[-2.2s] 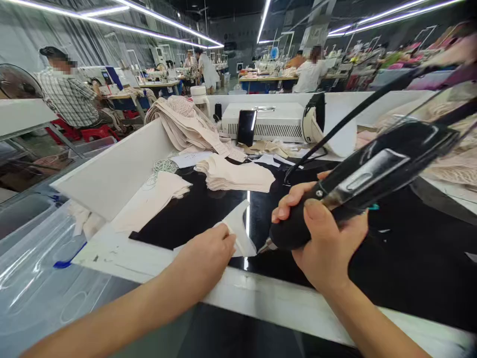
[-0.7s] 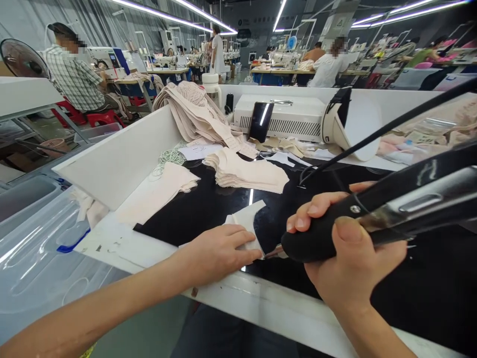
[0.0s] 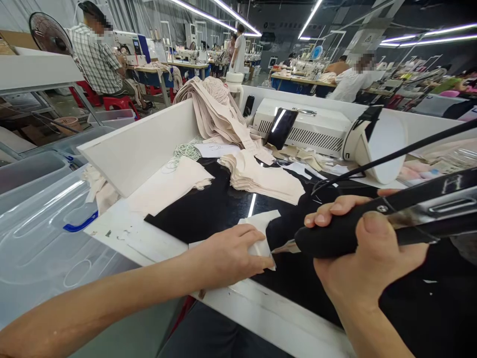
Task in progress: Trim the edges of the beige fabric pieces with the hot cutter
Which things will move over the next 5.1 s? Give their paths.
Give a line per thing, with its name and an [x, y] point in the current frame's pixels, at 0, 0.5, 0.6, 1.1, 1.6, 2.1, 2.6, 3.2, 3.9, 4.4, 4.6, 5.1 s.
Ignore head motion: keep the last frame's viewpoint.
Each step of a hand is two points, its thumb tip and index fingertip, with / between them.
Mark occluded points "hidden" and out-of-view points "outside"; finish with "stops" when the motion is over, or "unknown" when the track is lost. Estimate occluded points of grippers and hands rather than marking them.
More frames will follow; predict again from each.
black handheld hot cutter: [399, 219] [393, 203] [394, 201] [413, 228] [433, 214] [412, 202] [409, 207] [411, 206] [378, 189] [358, 180] outside outside
beige fabric piece: [255, 234] [256, 233] [257, 233] [255, 247] [250, 265] [248, 266] [253, 285] [239, 281] [240, 279] [238, 280] [237, 279] [239, 286]
left hand: [263, 266]/[270, 264] [261, 267]/[271, 263] [259, 263]/[271, 263] [269, 286]/[272, 282] [257, 271]/[264, 265] [257, 270]/[264, 264] [266, 270]/[262, 260] [249, 253]/[253, 252] [250, 252]/[252, 251] [244, 248]/[253, 248] [245, 243]/[251, 244] [266, 263]/[266, 265]
right hand: [344, 201]/[377, 197] [338, 191]/[370, 194] [332, 190]/[369, 195] [350, 215]/[379, 205] [353, 208]/[373, 212] [340, 198]/[359, 197] [337, 206]/[353, 205] [336, 203]/[353, 203] [318, 187]/[339, 189] [313, 177]/[331, 182] [378, 195]/[401, 202] [407, 230]/[418, 222]

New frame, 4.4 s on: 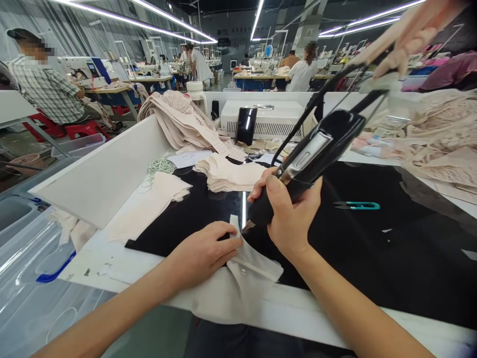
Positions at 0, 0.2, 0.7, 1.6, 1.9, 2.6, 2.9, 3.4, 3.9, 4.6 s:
black handheld hot cutter: [306, 164] [406, 166] [474, 193] hidden hidden hidden hidden hidden hidden hidden
beige fabric piece: [235, 281] [233, 281] [237, 288] [228, 272] [233, 276] [238, 296] [241, 302] [230, 309] [228, 311] [226, 312]
teal thread snips: [358, 206] hidden hidden [332, 206] [352, 206] [332, 276] [300, 263] [283, 277] [277, 280] [273, 279]
left hand: [235, 248]/[243, 246] [233, 244]/[240, 243] [257, 257]/[258, 259] [242, 249]/[236, 249] [256, 260]/[249, 256] [290, 275]/[267, 261] [293, 291]/[278, 271] [279, 299]/[280, 293] [278, 307]/[275, 296] [276, 301]/[274, 295]
right hand: [265, 171]/[285, 171] [312, 176]/[336, 176] [338, 200]/[354, 189] [340, 212]/[327, 205] [357, 207]/[349, 216] [342, 258]/[297, 252] [314, 270]/[280, 261] [289, 284]/[265, 278] [284, 287]/[260, 285] [278, 285]/[263, 292]

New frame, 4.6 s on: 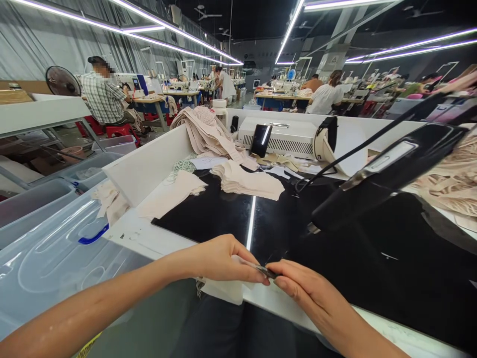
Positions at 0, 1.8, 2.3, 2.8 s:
beige fabric piece: [225, 288] [227, 271] [251, 254] [249, 171]
teal thread snips: [270, 272] hidden [336, 225] [336, 225]
left hand: [269, 284]/[269, 285] [266, 258]/[263, 260] [271, 230]/[268, 234] [245, 147]/[244, 157]

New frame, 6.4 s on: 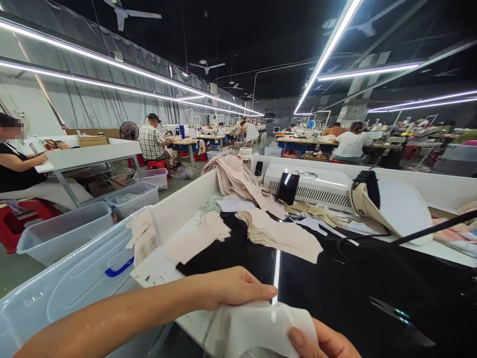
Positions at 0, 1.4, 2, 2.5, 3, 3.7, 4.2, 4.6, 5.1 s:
black handheld hot cutter: outside outside outside outside [468, 261] [378, 235] [380, 235] [385, 237] [384, 237]
beige fabric piece: [261, 331] [282, 279] [275, 321] [285, 331] [290, 343] [292, 356] stops
left hand: [296, 304]/[258, 311] [240, 271]/[235, 279] [289, 334]/[282, 324] [299, 355]/[306, 345] [305, 312]/[300, 308] [303, 317]/[303, 315] [301, 315]/[304, 309] [303, 316]/[302, 322] [303, 334]/[320, 350]

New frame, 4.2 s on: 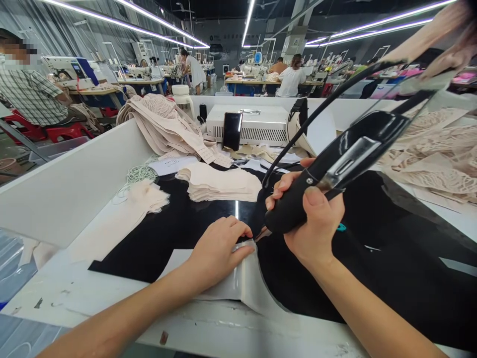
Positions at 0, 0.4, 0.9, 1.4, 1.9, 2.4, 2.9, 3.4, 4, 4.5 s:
black handheld hot cutter: [339, 169] [335, 172] [333, 171] [332, 171] [332, 171] [334, 172] [329, 173] [321, 174] [372, 173] [380, 197]
beige fabric piece: [238, 280] [238, 282] [237, 283] [237, 283] [236, 283] [236, 283] [235, 283] [235, 283] [214, 257] [196, 251]
left hand: [246, 247]/[247, 242] [246, 248]/[245, 254] [245, 265]/[258, 268] [243, 263]/[260, 265] [246, 265]/[259, 263] [245, 263]/[257, 262] [251, 264]/[257, 260] [249, 263]/[255, 257] [216, 239]/[228, 234] [255, 283]/[254, 274]
right hand: [299, 184]/[300, 169] [291, 187]/[297, 171] [292, 188]/[294, 174] [290, 185]/[295, 174] [287, 188]/[293, 175] [288, 188]/[298, 173] [282, 188]/[292, 179] [278, 190]/[286, 178] [311, 194]/[321, 180] [320, 220]/[323, 194]

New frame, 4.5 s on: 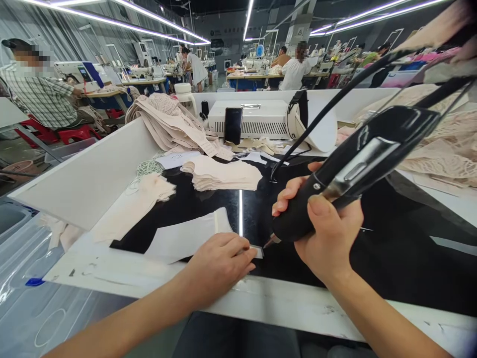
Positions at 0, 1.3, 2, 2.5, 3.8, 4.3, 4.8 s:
black handheld hot cutter: [354, 171] [348, 178] [356, 189] [358, 190] [349, 216] [345, 197] [334, 184]
left hand: [255, 261]/[255, 255] [251, 263]/[253, 259] [247, 262]/[250, 256] [236, 265]/[242, 262] [237, 271]/[245, 265] [233, 271]/[246, 265] [237, 273]/[252, 268]
right hand: [302, 191]/[311, 174] [296, 198]/[306, 177] [296, 209]/[308, 186] [302, 215]/[314, 187] [302, 221]/[326, 194] [292, 202]/[316, 181] [279, 201]/[299, 183]

